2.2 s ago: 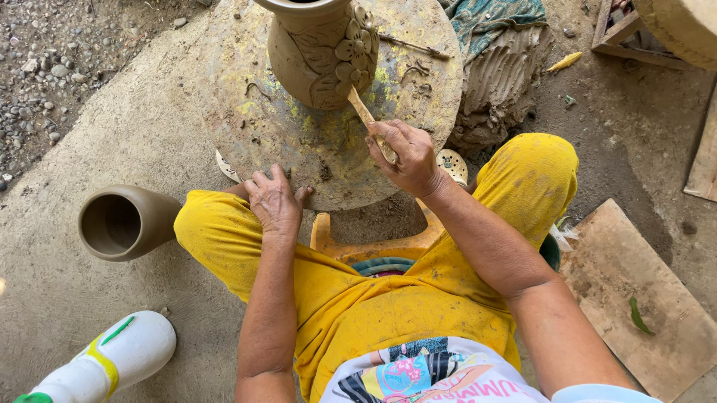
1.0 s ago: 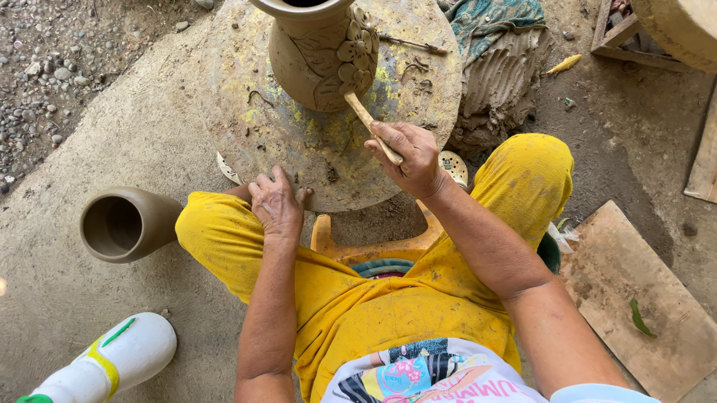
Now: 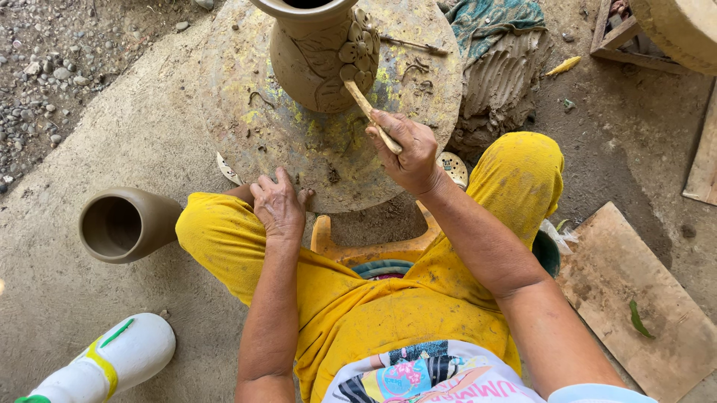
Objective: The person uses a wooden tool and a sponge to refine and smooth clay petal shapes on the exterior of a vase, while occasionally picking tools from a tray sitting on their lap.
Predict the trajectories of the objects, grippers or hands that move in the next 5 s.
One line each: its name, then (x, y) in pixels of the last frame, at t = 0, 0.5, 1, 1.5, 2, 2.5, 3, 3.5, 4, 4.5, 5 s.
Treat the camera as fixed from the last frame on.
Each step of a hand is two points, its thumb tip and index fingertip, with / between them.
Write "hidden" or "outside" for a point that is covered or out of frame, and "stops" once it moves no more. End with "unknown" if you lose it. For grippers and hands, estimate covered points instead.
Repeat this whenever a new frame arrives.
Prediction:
flat wooden modeling tool: (373, 116) (377, 107) (378, 100) (375, 171) (382, 195) (491, 111) (438, 124) (441, 120) (445, 121) (447, 118) (416, 147)
thin metal carving tool: (414, 45) (414, 45) (414, 45) (414, 45) (414, 45) (414, 45) (414, 45) (421, 83) (427, 116) (423, 109) (381, 173)
clay vase with flower decoration: (323, 57) (323, 57) (323, 57) (323, 57) (333, 61) (331, 53) (337, 65) stops
left hand: (309, 194)/(280, 178) (309, 194)/(279, 178) (311, 193)/(280, 178) (299, 183)/(279, 162) (326, 181)/(325, 176) (290, 179)/(237, 177) (288, 179)/(244, 173) (339, 182)/(289, 157) (422, 179)/(427, 154) (361, 147)/(359, 140) (328, 169)/(319, 160)
right hand: (368, 128)/(372, 111) (374, 116)/(377, 101) (377, 112)/(380, 97) (381, 178)/(374, 175) (398, 193)/(391, 196) (486, 113)/(484, 103) (422, 146)/(427, 136) (432, 144)/(429, 135) (436, 144)/(437, 135) (439, 140)/(440, 131) (423, 178)/(420, 177)

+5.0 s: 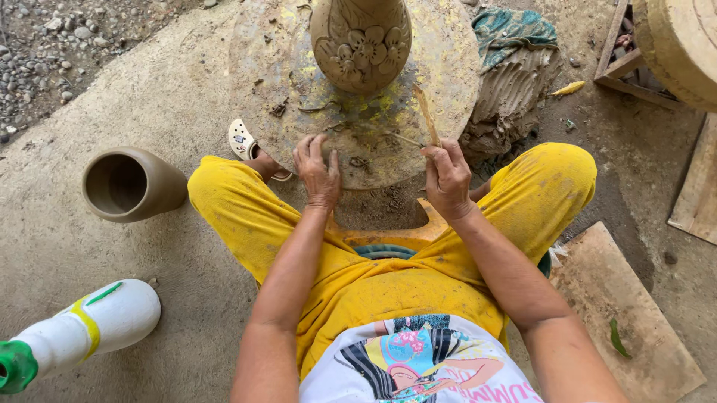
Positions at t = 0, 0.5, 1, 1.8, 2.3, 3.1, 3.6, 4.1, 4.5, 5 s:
flat wooden modeling tool: (428, 120) (461, 99) (459, 98) (532, 101) (483, 112) (427, 147) outside stops
thin metal carving tool: (394, 135) (402, 101) (404, 107) (450, 116) hidden hidden (430, 62) stops
clump of clay scraps: hidden hidden hidden hidden hidden hidden hidden (313, 126) (324, 139) (356, 138)
left hand: (336, 144)/(328, 134) (339, 152)/(311, 129) (343, 154)/(315, 131) (437, 179)/(439, 144) (376, 181)/(372, 146) (375, 172)/(353, 127) (357, 148)/(349, 122) (304, 96)/(293, 80) (319, 112)/(308, 98) (372, 157)/(359, 124)
right hand: (430, 155)/(428, 152) (430, 131)/(434, 132) (431, 133)/(435, 132) (480, 141)/(488, 134) (430, 140)/(434, 123) (412, 160)/(406, 137) (400, 177)/(400, 158) (419, 169)/(414, 147) (422, 156)/(421, 140) (389, 175)/(385, 170)

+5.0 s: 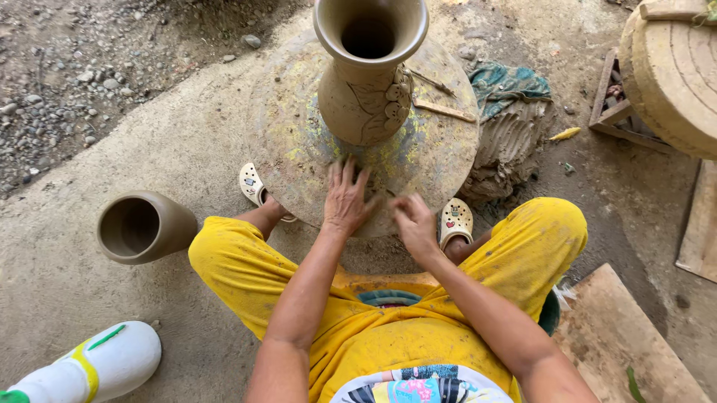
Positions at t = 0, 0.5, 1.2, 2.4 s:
clump of clay scraps: (361, 177) (391, 251) hidden hidden
left hand: (376, 194)/(363, 163) (381, 218)/(378, 201) (445, 233)/(444, 215) (435, 250)/(433, 224)
right hand: (393, 212)/(389, 207) (396, 235)/(383, 238) (416, 224)/(406, 225) (422, 223)/(409, 219)

